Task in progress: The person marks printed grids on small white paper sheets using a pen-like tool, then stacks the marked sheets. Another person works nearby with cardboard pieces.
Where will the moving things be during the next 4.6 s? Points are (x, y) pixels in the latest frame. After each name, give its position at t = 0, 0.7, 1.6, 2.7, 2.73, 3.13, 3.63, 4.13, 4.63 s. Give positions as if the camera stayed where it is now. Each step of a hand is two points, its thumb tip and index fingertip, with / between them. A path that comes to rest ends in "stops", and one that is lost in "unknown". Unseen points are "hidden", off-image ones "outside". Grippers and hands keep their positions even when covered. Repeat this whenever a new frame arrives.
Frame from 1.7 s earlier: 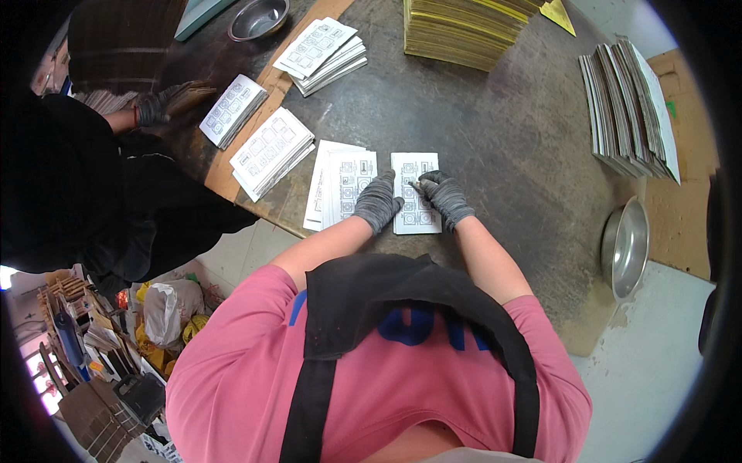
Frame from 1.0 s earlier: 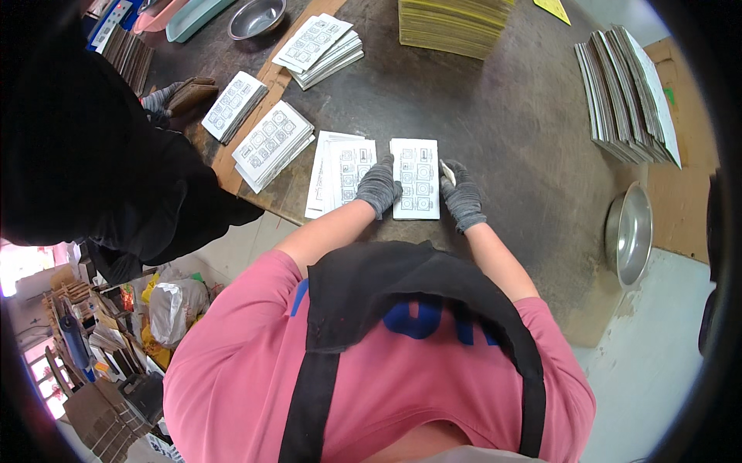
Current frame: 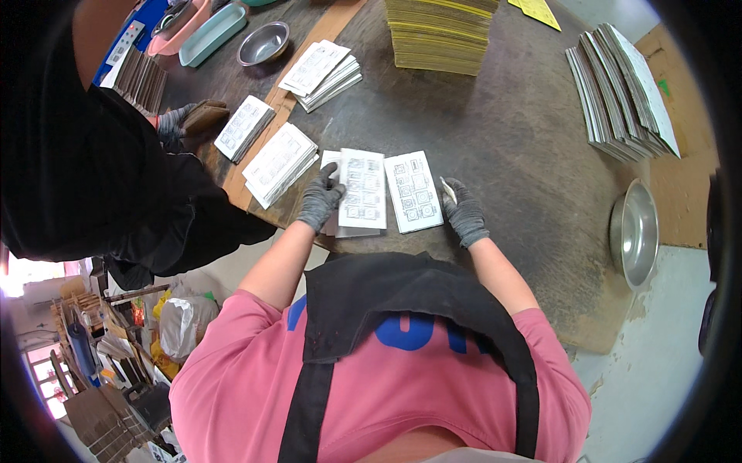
small white pen-like tool: (448, 190) (426, 173) (410, 184) (446, 200) (445, 200) (448, 196) (443, 196) (445, 191) (436, 180)
white printed grid sheet: (415, 191) (415, 191) (415, 191) (421, 194) (421, 193) (417, 194) (412, 193) (347, 188) (351, 188)
left hand: (342, 187)/(336, 167) (397, 210)/(394, 184) (398, 211)/(393, 183) (409, 201)/(399, 192) (409, 201)/(400, 190) (397, 197)/(392, 192) (394, 194)/(387, 193) (332, 192)/(323, 178) (396, 222)/(402, 193)
right hand: (444, 195)/(447, 180) (424, 168)/(428, 166) (412, 180)/(415, 180) (439, 203)/(444, 198) (439, 203)/(444, 198) (441, 199)/(443, 193) (437, 199)/(436, 194) (439, 196)/(440, 191) (436, 180)/(439, 181)

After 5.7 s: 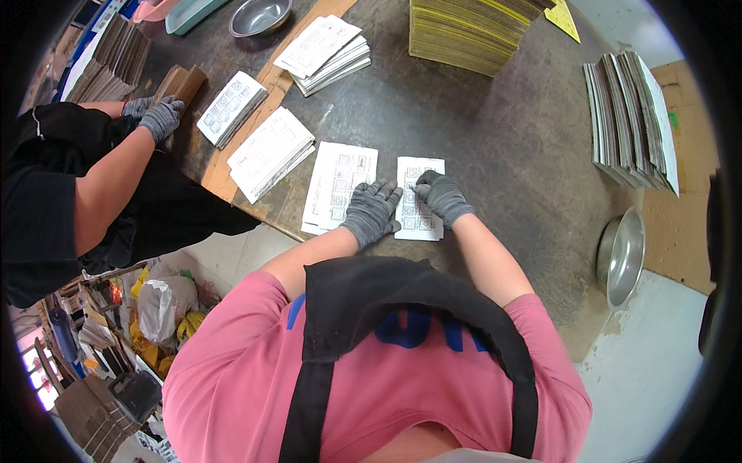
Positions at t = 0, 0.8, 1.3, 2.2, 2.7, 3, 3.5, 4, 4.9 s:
small white pen-like tool: (419, 189) (441, 197) (446, 191) (437, 179) (421, 184) (429, 182) (450, 193) (430, 187) (392, 184)
white printed grid sheet: (419, 198) (420, 195) (348, 183) (349, 185) (349, 185) (349, 185) (349, 185) hidden hidden
white printed grid sheet: hidden hidden (422, 197) (422, 197) (422, 197) (422, 197) (423, 197) (362, 194) (332, 193)
stack of white printed sheets: (271, 154) (271, 154) (271, 154) (271, 154) (271, 154) (271, 154) (271, 154) (271, 154) (284, 166)
left hand: (397, 226)/(397, 189) (405, 195)/(398, 182) (334, 187)/(327, 162) (394, 226)/(401, 192) (395, 226)/(401, 192) (395, 224)/(400, 191) (407, 199)/(396, 183) (342, 189)/(331, 169) (286, 173)/(269, 165)
right hand: (416, 188)/(419, 186) (439, 206)/(442, 190) (441, 193)/(445, 184) (432, 179)/(435, 175) (419, 185)/(420, 182) (425, 184)/(428, 178) (445, 196)/(447, 188) (424, 190)/(424, 182) (383, 186)/(387, 177)

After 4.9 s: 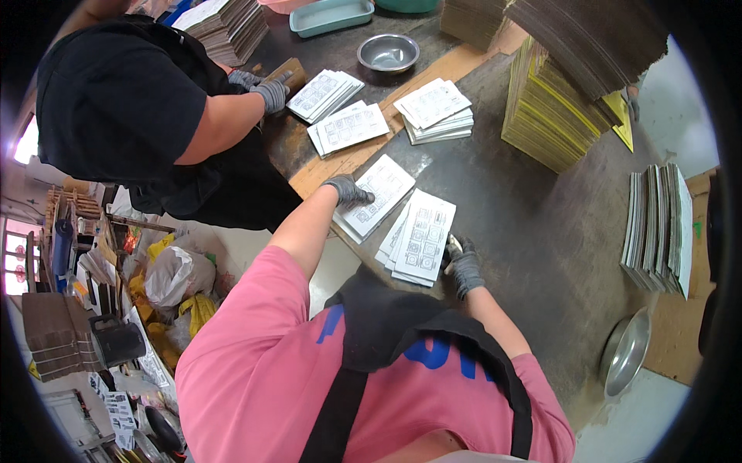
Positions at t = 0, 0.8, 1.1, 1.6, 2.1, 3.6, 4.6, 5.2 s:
small white pen-like tool: (454, 244) (518, 252) (526, 275) (517, 267) (502, 287) (473, 280) (510, 273) (502, 286)
stack of white printed sheets: (374, 197) (478, 241) (491, 265) stops
white printed grid sheet: (377, 193) (481, 239) (496, 265) (494, 266) (494, 266) (494, 266) (473, 193) (471, 193)
left hand: (374, 203)/(355, 191) (477, 241)/(465, 222) (473, 272)/(471, 254) (461, 279)/(463, 253) (467, 278)/(469, 244) (471, 278)/(470, 247) (474, 234)/(470, 210) (469, 273)/(469, 244)
right hand: (447, 244)/(452, 236) (510, 253)/(515, 250) (522, 274)/(522, 270) (514, 267)/(515, 263) (499, 285)/(505, 283) (473, 287)/(475, 284) (509, 272)/(510, 269) (502, 285)/(502, 283)

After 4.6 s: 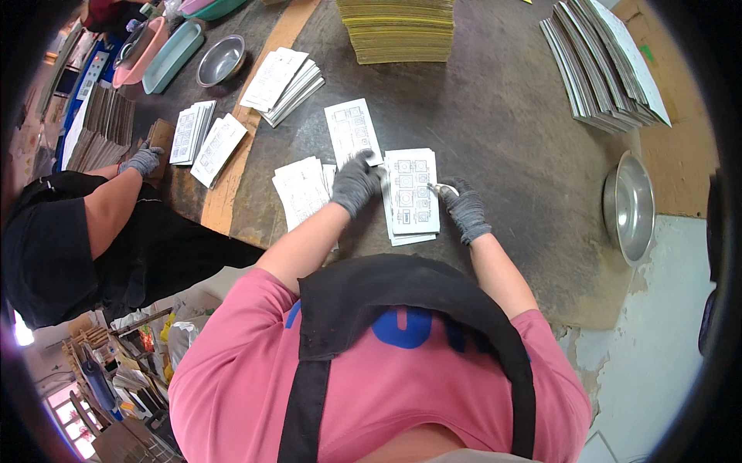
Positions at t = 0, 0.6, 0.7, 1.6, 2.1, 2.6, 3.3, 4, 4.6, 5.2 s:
small white pen-like tool: (442, 189) (441, 206) (441, 205) (406, 210) (460, 206) (443, 201) (432, 206) (422, 215) (454, 207) (460, 202)
white printed grid sheet: (413, 191) (413, 191) (413, 191) (413, 191) (403, 184) (356, 138) stops
left hand: (379, 171)/(364, 150) (397, 212)/(385, 183) (397, 211)/(385, 182) (400, 209)/(388, 181) (388, 202)/(388, 185) (372, 175)/(363, 160) (396, 208)/(386, 177) (403, 212)/(389, 180) (390, 208)/(382, 179) (404, 213)/(393, 182)
right hand: (437, 189)/(442, 184) (439, 205)/(442, 202) (434, 206)/(437, 202) (412, 215)/(414, 212) (456, 208)/(455, 201) (439, 202)/(441, 196) (432, 206)/(433, 204) (423, 214)/(424, 211) (450, 208)/(451, 202) (433, 215)/(437, 194)

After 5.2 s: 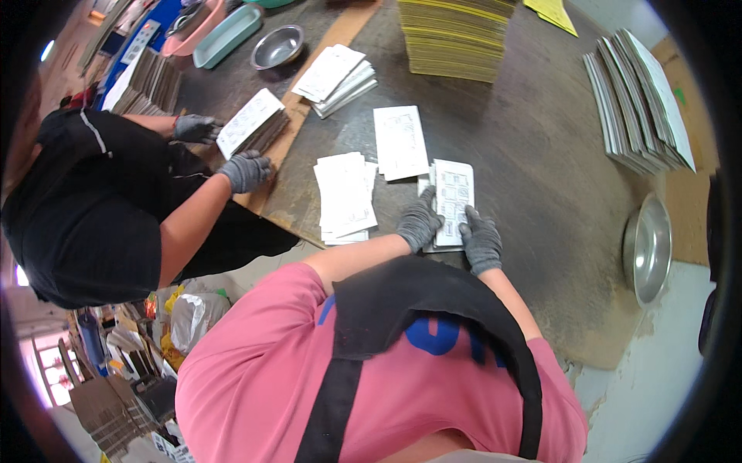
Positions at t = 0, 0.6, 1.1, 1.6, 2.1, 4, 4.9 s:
small white pen-like tool: (490, 219) (495, 216) (486, 215) (490, 201) (490, 207) (464, 229) (479, 219)
white printed grid sheet: (454, 203) (412, 151) (409, 161) (414, 158) (400, 143) stops
left hand: (436, 221)/(429, 190) (399, 160)/(391, 146) (377, 222)/(369, 208) (410, 200)/(419, 167) (424, 194)/(416, 173) (437, 229)/(437, 195) (437, 226)/(437, 195)
right hand: (462, 228)/(469, 209) (492, 223)/(496, 207) (484, 217)/(487, 201) (487, 205)/(489, 188) (485, 210)/(488, 195) (460, 228)/(464, 222) (475, 224)/(479, 209)

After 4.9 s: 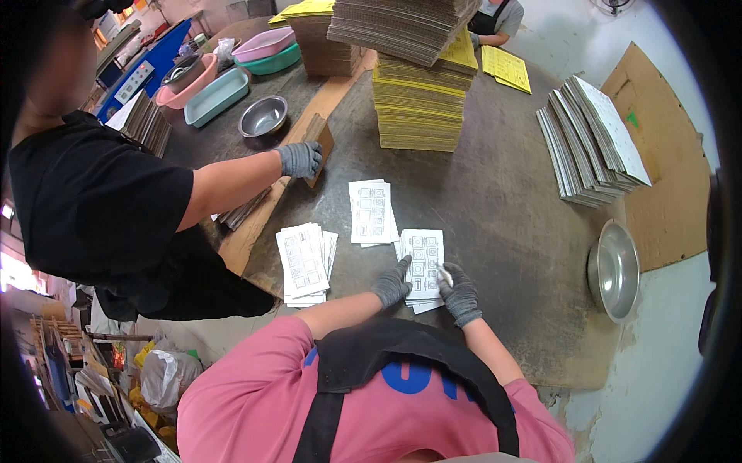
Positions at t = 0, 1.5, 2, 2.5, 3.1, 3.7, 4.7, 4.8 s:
small white pen-like tool: (445, 275) (451, 278) (444, 252) (440, 247) (424, 257) (439, 257) (441, 280) (443, 273)
white printed grid sheet: hidden (422, 261) (422, 261) (422, 261) (422, 261) (422, 261) (366, 213) (365, 212)
left hand: (406, 286)/(405, 258) (389, 263)/(388, 247) (405, 288)/(402, 261) (405, 288)/(401, 259) (408, 287)/(403, 257) (407, 286)/(398, 255) (383, 252)/(377, 234) (395, 269)/(389, 246)
right hand: (441, 280)/(445, 266) (447, 285)/(453, 269) (444, 252)/(445, 251) (439, 243)/(437, 245) (423, 256)/(425, 256) (437, 262)/(439, 246) (439, 286)/(441, 271) (441, 280)/(443, 263)

